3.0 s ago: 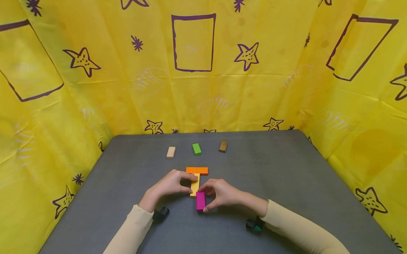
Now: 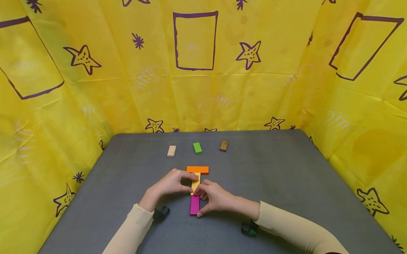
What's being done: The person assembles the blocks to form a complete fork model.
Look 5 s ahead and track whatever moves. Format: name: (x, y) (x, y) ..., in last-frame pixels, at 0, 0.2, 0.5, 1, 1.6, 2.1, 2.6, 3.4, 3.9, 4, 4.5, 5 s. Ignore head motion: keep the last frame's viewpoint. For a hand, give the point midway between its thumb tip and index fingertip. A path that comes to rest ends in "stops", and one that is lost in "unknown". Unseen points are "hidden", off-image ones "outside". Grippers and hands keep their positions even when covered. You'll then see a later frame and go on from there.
right hand: (193, 208) (193, 208) (193, 208) (192, 208) (192, 208) (192, 208) (193, 205) (207, 166) (216, 152) (218, 150) (226, 147) (225, 146)

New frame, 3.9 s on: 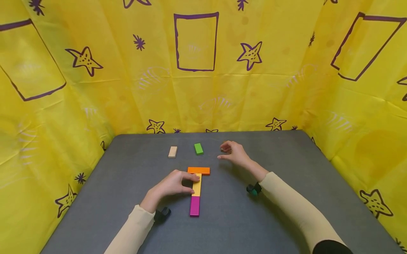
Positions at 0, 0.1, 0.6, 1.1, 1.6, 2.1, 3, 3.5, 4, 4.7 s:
brown wooden block: (225, 147) (225, 147) (225, 146) (225, 146) (225, 146) (225, 146) (224, 147) (220, 149) (215, 151) (212, 155)
right hand: (217, 153) (219, 151) (227, 147) (226, 147) (225, 148) (225, 148) (224, 149) (219, 151) (214, 153) (211, 157)

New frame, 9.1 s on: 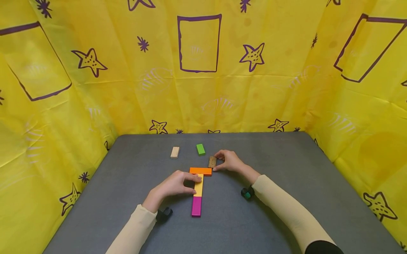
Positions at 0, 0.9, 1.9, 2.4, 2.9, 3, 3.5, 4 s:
right hand: (212, 164) (212, 164) (212, 164) (212, 157) (206, 149) (205, 148) (200, 145) (198, 148)

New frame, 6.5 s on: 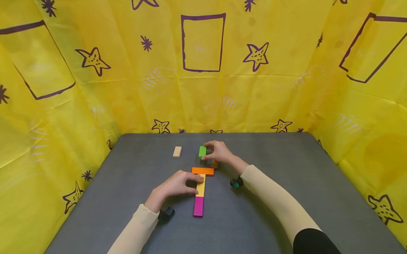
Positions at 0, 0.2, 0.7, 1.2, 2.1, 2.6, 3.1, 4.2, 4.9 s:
green block: (202, 152) (203, 153) (203, 155) (204, 157) (204, 160) stops
right hand: (200, 153) (200, 154) (201, 157) (202, 159) (201, 162) stops

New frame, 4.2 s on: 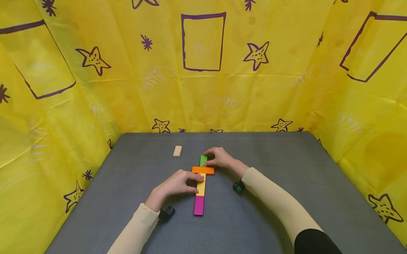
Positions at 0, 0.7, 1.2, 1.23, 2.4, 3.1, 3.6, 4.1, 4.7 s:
left hand: (199, 188) (199, 188) (199, 188) (199, 188) (199, 188) (199, 188) (200, 188) (198, 182) (181, 152)
right hand: (201, 161) (200, 161) (200, 161) (200, 162) (208, 158) (210, 164) stops

